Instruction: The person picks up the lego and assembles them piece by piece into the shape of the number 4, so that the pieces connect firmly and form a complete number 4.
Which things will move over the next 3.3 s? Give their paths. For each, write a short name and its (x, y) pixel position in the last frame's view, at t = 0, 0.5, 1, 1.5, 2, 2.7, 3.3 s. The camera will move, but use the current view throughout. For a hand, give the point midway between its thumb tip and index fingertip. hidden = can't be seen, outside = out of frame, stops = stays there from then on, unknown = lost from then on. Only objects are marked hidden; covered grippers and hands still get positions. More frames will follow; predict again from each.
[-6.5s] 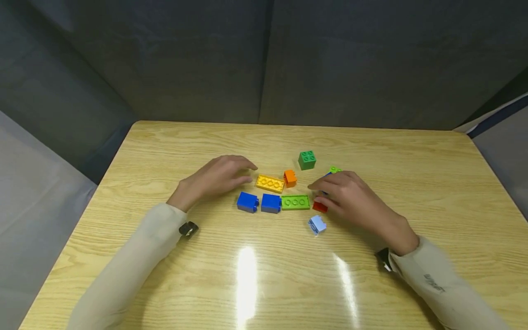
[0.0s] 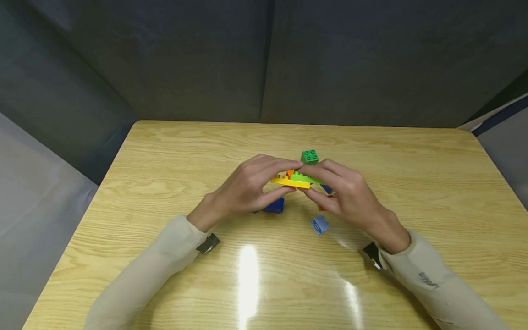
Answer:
long yellow lego plate: (290, 182) (288, 176) (285, 178) (280, 173) stops
long lime green lego plate: (308, 179) (308, 173) (306, 174) (301, 169) stops
small red lego plate: (322, 208) (322, 208) (322, 208) (322, 208) (327, 202) (326, 201) (323, 195)
left hand: (303, 179) (299, 176) (299, 178) (294, 174) stops
right hand: (307, 179) (316, 174) (315, 175) (322, 194) (328, 202) stops

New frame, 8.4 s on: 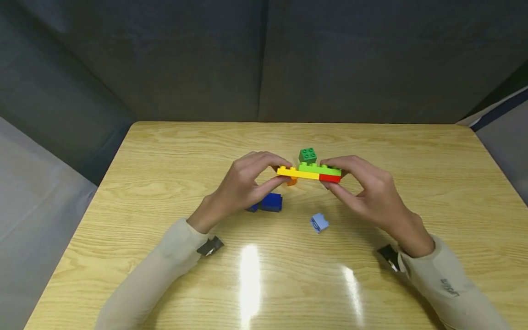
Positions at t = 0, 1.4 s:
right hand: (330, 175) (345, 173)

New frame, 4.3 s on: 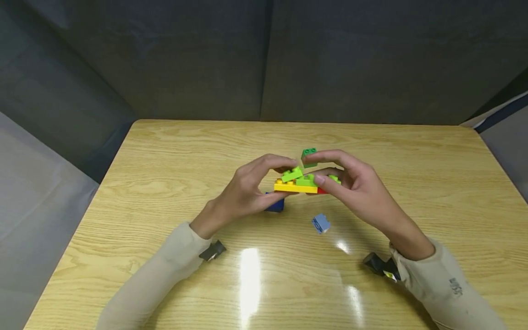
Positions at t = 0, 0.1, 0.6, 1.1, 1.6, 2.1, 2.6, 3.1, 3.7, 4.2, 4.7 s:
small red lego plate: (322, 191) (322, 191) (321, 191) (321, 191) (326, 187) (332, 183) (332, 187) (331, 186) (332, 187) (333, 189) (331, 192)
small lime green lego plate: (291, 174) (291, 174) (290, 180) (289, 180) (287, 177) (286, 175) (285, 175) (282, 176) (283, 179) stops
right hand: (318, 170) (318, 170) (318, 175) (318, 176) (321, 173) (317, 179) (315, 182) (314, 183) stops

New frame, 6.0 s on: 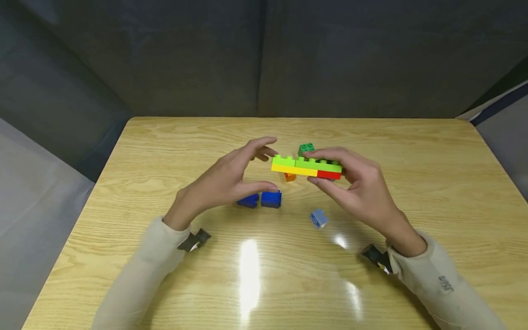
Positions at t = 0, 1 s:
long yellow lego plate: (295, 171) (309, 157)
long lime green lego plate: (318, 166) (334, 161)
small red lego plate: (328, 175) (341, 174)
small lime green lego plate: (284, 161) (303, 144)
left hand: (285, 168) (259, 198)
right hand: (317, 172) (332, 163)

